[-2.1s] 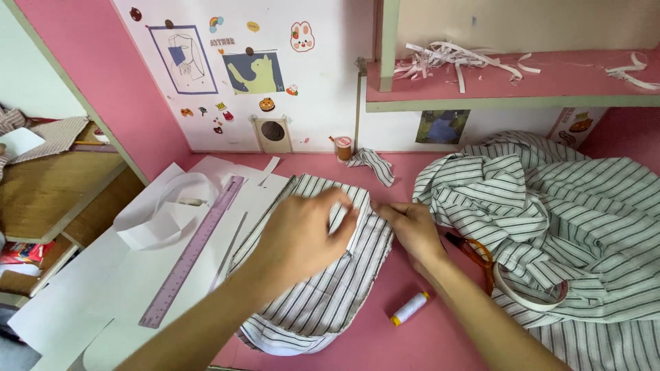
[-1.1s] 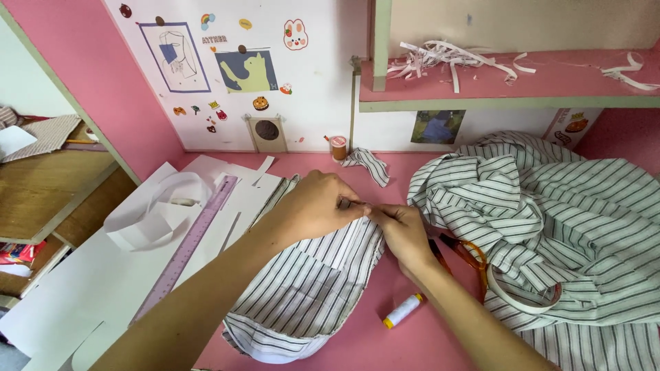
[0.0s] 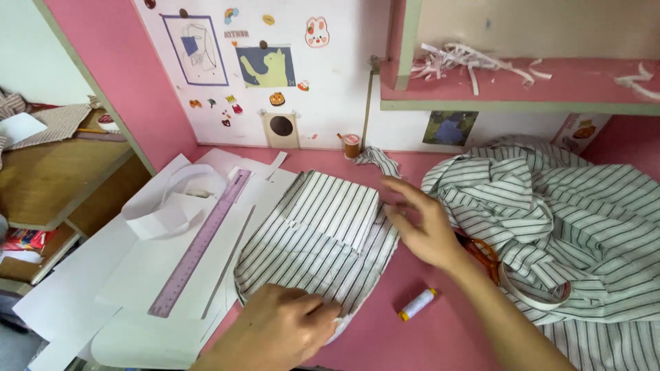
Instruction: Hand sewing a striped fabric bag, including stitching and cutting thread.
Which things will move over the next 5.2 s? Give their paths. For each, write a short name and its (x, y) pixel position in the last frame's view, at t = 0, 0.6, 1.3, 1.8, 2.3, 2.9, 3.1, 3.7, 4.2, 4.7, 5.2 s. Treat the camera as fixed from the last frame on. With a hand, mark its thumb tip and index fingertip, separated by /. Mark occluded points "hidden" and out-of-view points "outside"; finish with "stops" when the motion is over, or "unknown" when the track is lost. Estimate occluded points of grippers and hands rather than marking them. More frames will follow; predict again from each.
striped fabric bag with pocket: (315, 253) (313, 266) (328, 249) (332, 246) (331, 251) (331, 257) (331, 258) (331, 260) (331, 261) (332, 260) (336, 264)
sewing needle with white thread: hidden hidden hidden hidden hidden hidden hidden hidden (343, 286) (351, 286) (322, 276)
left hand: (329, 309)/(316, 321) (342, 327)/(342, 324) (374, 321)/(361, 316) (364, 316)/(353, 316) (362, 294)/(357, 296) (361, 226)/(352, 239) (365, 227)/(326, 247) (371, 227)/(337, 248) (350, 263)/(374, 266) (331, 278)/(352, 254) (300, 270)/(300, 275)
right hand: (386, 211)/(379, 182) (370, 258)/(377, 252) (388, 245)/(388, 243) (391, 244)/(395, 233) (414, 249)/(400, 207) (410, 249)/(398, 204) (392, 243)/(401, 198) (414, 258)/(395, 193) (407, 252)/(402, 197) (404, 253)/(402, 195) (413, 254)/(401, 195)

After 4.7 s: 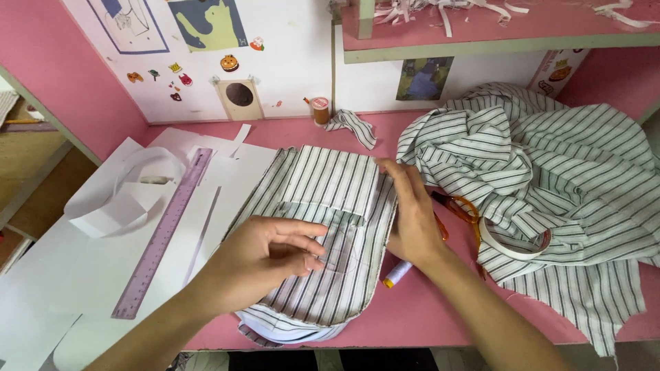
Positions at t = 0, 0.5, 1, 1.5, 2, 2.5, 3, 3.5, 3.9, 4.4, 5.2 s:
striped fabric bag with pocket: (309, 242) (314, 245) (312, 244) (315, 247) (314, 250) (305, 252) (302, 253) (298, 251) (297, 251) (286, 250) (283, 248)
sewing needle with white thread: (330, 270) (298, 262) hidden hidden hidden hidden hidden hidden hidden hidden hidden
left hand: (307, 265)/(329, 234) (273, 259)/(272, 264) (262, 200)/(272, 196) (320, 195)/(328, 201) (345, 197)/(348, 214) (344, 187)/(345, 181) (338, 197)/(336, 187) (336, 200)/(332, 196) (336, 205)/(332, 205) (328, 200)/(322, 204) (319, 211)/(313, 220)
right hand: (386, 225)/(379, 163) (396, 225)/(378, 163) (375, 218)/(384, 157) (367, 213)/(380, 153) (364, 212)/(379, 157) (372, 226)/(367, 161) (385, 232)/(367, 161) (383, 235)/(366, 162) (383, 232)/(367, 165) (371, 204)/(375, 159) (367, 186)/(364, 196)

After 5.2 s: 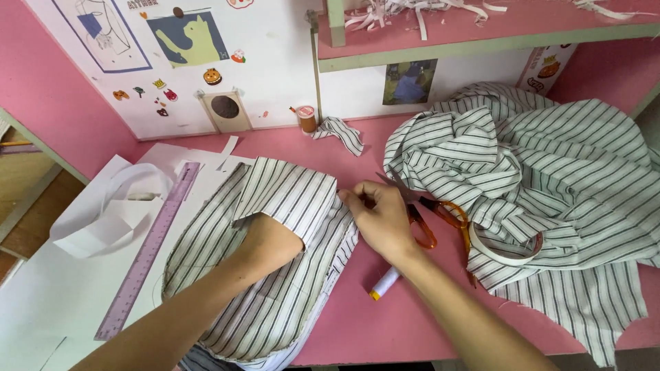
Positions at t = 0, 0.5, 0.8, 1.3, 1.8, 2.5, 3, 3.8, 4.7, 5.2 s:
left hand: (301, 223)/(295, 233) (296, 246)/(296, 256) (300, 220)/(296, 240) (294, 213)/(291, 236) (271, 221)/(267, 236) (282, 230)/(281, 245) (283, 236)/(283, 249) (280, 241)/(281, 254) stops
right hand: (346, 196)/(344, 206) (349, 198)/(347, 213) (342, 196)/(342, 210) (340, 195)/(335, 200) (346, 194)/(341, 193) (329, 181)/(323, 174) (329, 186)/(325, 177) (322, 192)/(322, 182) (318, 190)/(318, 180) (318, 187)/(318, 182)

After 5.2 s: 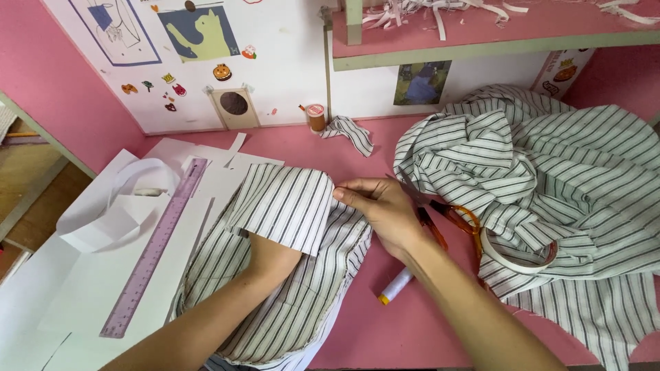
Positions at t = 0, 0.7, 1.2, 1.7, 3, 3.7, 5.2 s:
left hand: (283, 247)/(286, 260) (280, 252)/(284, 264) (277, 254)/(282, 264) (276, 253)/(282, 262) (271, 260)/(277, 268) (282, 234)/(290, 240) (290, 241)/(298, 250)
right hand: (332, 194)/(331, 189) (334, 195)/(332, 190) (339, 203)/(332, 193) (337, 202)/(331, 197) (340, 200)/(333, 197) (343, 202)/(344, 145) (343, 359)/(360, 325)

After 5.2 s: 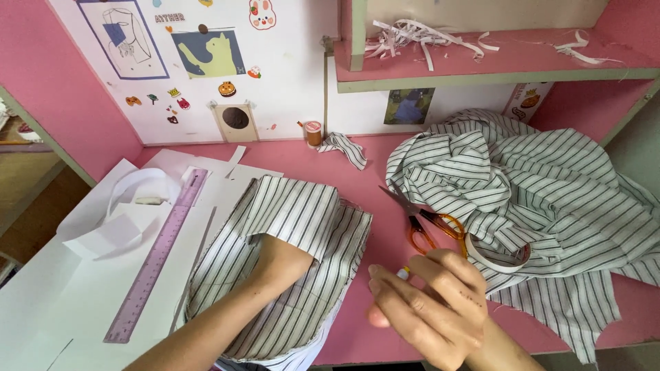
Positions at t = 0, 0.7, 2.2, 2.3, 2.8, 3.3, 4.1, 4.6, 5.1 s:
striped fabric bag with pocket: (278, 270) (263, 289) (263, 289) (263, 289) (263, 289) (263, 289) (289, 264) (296, 262) (281, 276)
sewing needle with white thread: hidden (355, 339) (356, 343) (365, 350) outside (379, 198) hidden hidden hidden
left hand: (296, 240)/(305, 247) (350, 349)/(348, 352) (349, 330)/(336, 349) (355, 342)/(346, 357) outside (321, 330)/(322, 324) (294, 262)/(285, 263) (290, 256)/(281, 269) (273, 235)/(309, 196)
right hand: (373, 309)/(383, 286) (350, 339)/(370, 304) (347, 347)/(365, 320) (357, 363)/(373, 326) outside/(405, 330) (380, 201)/(381, 201) (391, 257)/(398, 241) (401, 260)/(396, 255) (347, 214)/(343, 210)

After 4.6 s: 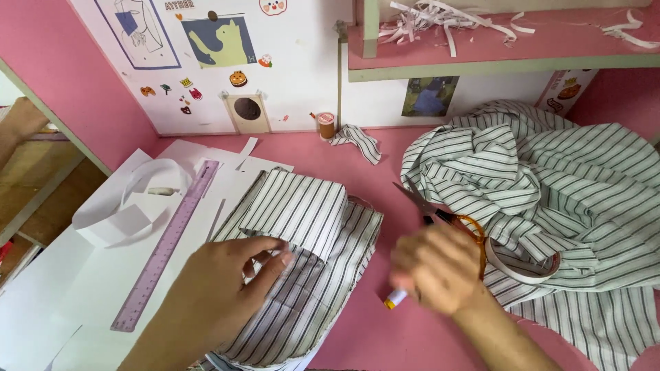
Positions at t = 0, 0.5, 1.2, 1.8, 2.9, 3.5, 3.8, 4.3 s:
striped fabric bag with pocket: (291, 264) (273, 279) (262, 291) (269, 290) (259, 304) (233, 287) (218, 282) (219, 272)
left hand: (287, 257)/(278, 268) (271, 233)/(308, 194) (263, 217)/(293, 203) (226, 232)/(278, 199) (228, 264)/(265, 210) (249, 351)/(275, 340) (263, 343)/(254, 317) (246, 299)/(243, 312)
right hand: (403, 269)/(400, 261) (351, 213)/(348, 208) (432, 195)/(425, 192) (569, 178)/(577, 176) unknown

